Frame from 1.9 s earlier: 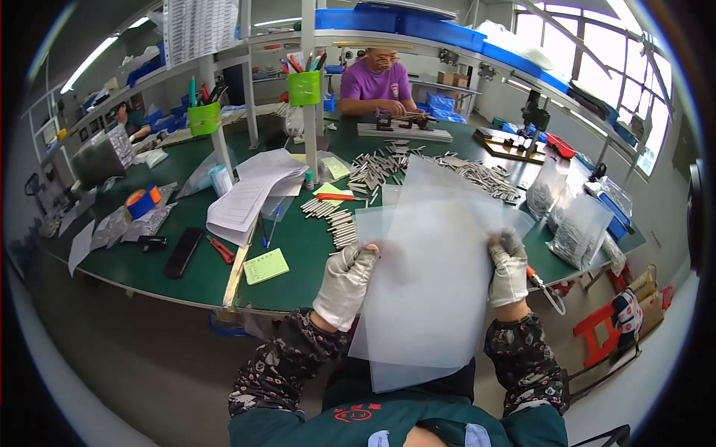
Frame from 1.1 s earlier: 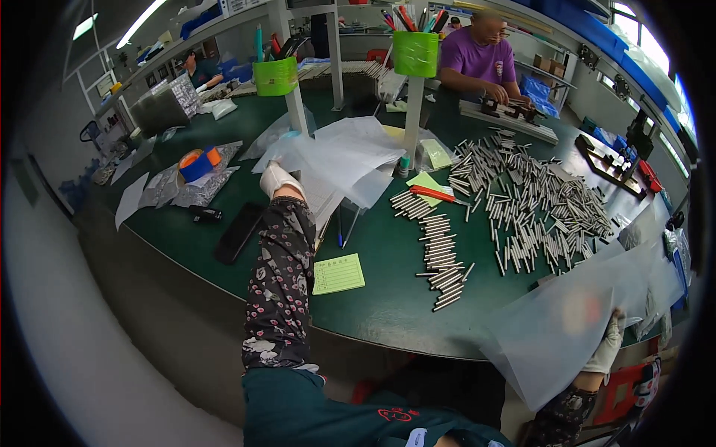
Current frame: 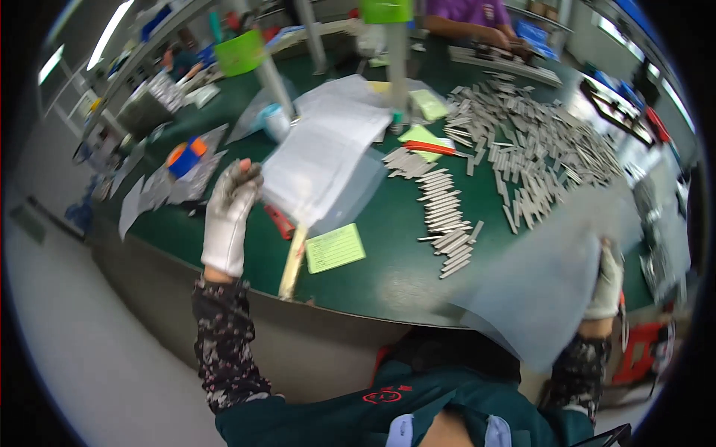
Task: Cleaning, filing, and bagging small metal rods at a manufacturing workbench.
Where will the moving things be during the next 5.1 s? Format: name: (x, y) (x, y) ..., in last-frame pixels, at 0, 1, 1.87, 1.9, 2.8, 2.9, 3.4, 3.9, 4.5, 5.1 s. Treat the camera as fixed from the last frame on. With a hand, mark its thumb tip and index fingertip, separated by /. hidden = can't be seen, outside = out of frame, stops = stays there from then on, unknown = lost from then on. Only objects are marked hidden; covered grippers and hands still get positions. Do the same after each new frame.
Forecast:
translucent plastic bag: (543, 279) (582, 249) (553, 298) (555, 297) (578, 289) (575, 293) (568, 288) (549, 304) (532, 289) (529, 293)
clear plastic bag: hidden (451, 225) (456, 218) (457, 220) (460, 224) (462, 222) (471, 219) (473, 222) (479, 230) (487, 221)
left hand: (249, 181)/(246, 162) (400, 176)/(376, 152) (452, 276)/(445, 271) (456, 274)/(448, 269) (488, 265)/(477, 263) (493, 263)/(484, 261) (500, 265)/(495, 266) (503, 262)/(499, 261) (508, 270)/(508, 271) (506, 281)/(506, 277)
right hand: (605, 245)/(597, 235) (627, 239)/(625, 231) (592, 264)/(588, 265) (594, 262)/(590, 264) (603, 238)/(601, 238) (599, 238)/(597, 237) (580, 230)/(580, 245) (571, 245)/(561, 249) (532, 243)/(536, 248) (536, 260)/(535, 252)

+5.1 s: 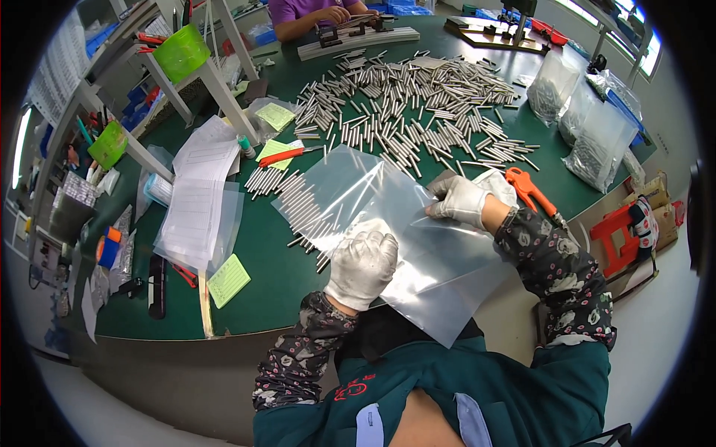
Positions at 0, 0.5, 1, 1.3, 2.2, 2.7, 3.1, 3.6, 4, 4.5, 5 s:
translucent plastic bag: (427, 248) (408, 233) (410, 245) (417, 253) (394, 221) (379, 204) (421, 177) (456, 113) (540, 114) (530, 140) (530, 140)
clear plastic bag: (341, 201) (358, 196) (361, 209) (355, 207) hidden hidden hidden hidden hidden hidden hidden
left hand: (389, 248)/(386, 245) (401, 259)/(401, 256) (404, 267)/(404, 265) (411, 261)/(410, 262) (435, 280)/(419, 270) (367, 228)/(358, 220) (410, 246)/(412, 240) (451, 220)/(455, 209) (460, 220)/(456, 190) (314, 271)/(303, 248) (330, 270)/(320, 252)
right hand: (422, 214)/(424, 206) (423, 201)/(429, 203) (454, 233)/(451, 229) (491, 299)/(474, 300) (430, 262)/(428, 267) (440, 246)/(449, 246) (412, 242)/(411, 219) (433, 178)/(434, 134) (516, 119)/(536, 107) (502, 186)/(502, 184) (430, 256)/(431, 251)

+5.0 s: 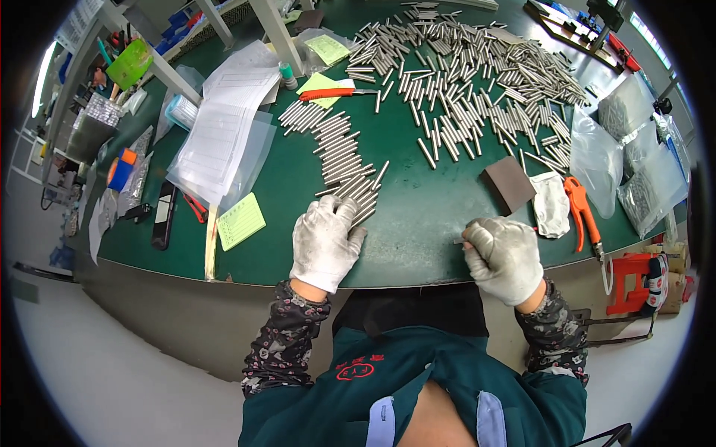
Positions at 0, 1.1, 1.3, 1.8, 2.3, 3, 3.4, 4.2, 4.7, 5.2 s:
orange air blow gun: (581, 208) (571, 204) (586, 207) (589, 182) (570, 196) (576, 194) (577, 193) (586, 196) stops
row of small metal rods: (339, 156) (339, 156) (339, 156) (339, 156) (339, 156) (332, 134) (318, 109) (317, 103) (328, 124) (328, 124)
left hand: (358, 231)/(351, 208) (409, 229)/(410, 208) (419, 230)/(421, 209) (456, 216)/(461, 190) (500, 220)/(493, 159) (372, 198)/(381, 177) (346, 170)/(354, 151) (323, 171)/(332, 136) (414, 178)/(431, 136) (452, 169)/(448, 132)
right hand: (471, 248)/(474, 242) (582, 230)/(587, 225) (591, 232)/(596, 226) (594, 205)/(600, 204) (580, 220)/(593, 207) (589, 222)/(601, 202) (587, 219)/(597, 198) (517, 221)/(532, 184) (510, 205)/(514, 171) (511, 216)/(522, 183)

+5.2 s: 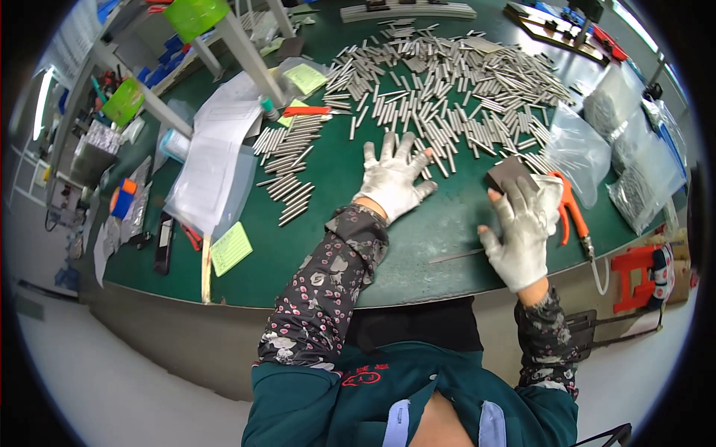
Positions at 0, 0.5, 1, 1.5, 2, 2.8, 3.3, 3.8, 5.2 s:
red-handled needle file: (464, 256) (464, 256) (459, 258) (498, 233) (515, 234) stops
handful of small metal rods: hidden hidden (415, 142) (401, 194) (396, 233) (412, 236) (412, 240) (409, 234) (423, 242)
left hand: (431, 188)/(425, 152) (309, 204)/(309, 188) (444, 181)/(442, 142) (400, 242)/(419, 204) (395, 272)/(392, 210) (411, 264)/(425, 213) (418, 265)/(425, 202) (414, 252)/(401, 212) (415, 255)/(412, 245)
right hand: (489, 231)/(498, 197) (483, 258)/(482, 237) (473, 266)/(472, 247) (516, 240)/(519, 238) (434, 249)/(444, 242) (448, 245)/(440, 228) (434, 266)/(440, 236) (457, 257)/(455, 246) (463, 241)/(454, 234)

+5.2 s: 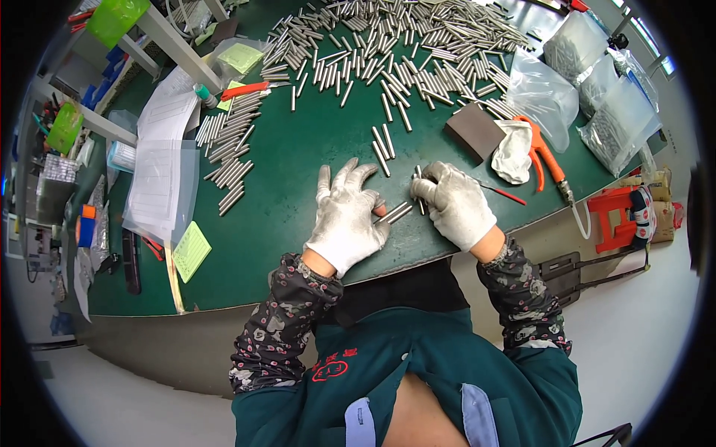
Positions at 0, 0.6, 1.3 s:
handful of small metal rods: (386, 207) (379, 208) (352, 208)
left hand: (380, 222)/(375, 212) (370, 230)/(361, 229) (354, 232)/(335, 180)
right hand: (430, 199)/(418, 193) (431, 197)/(415, 183) (395, 245)/(386, 194)

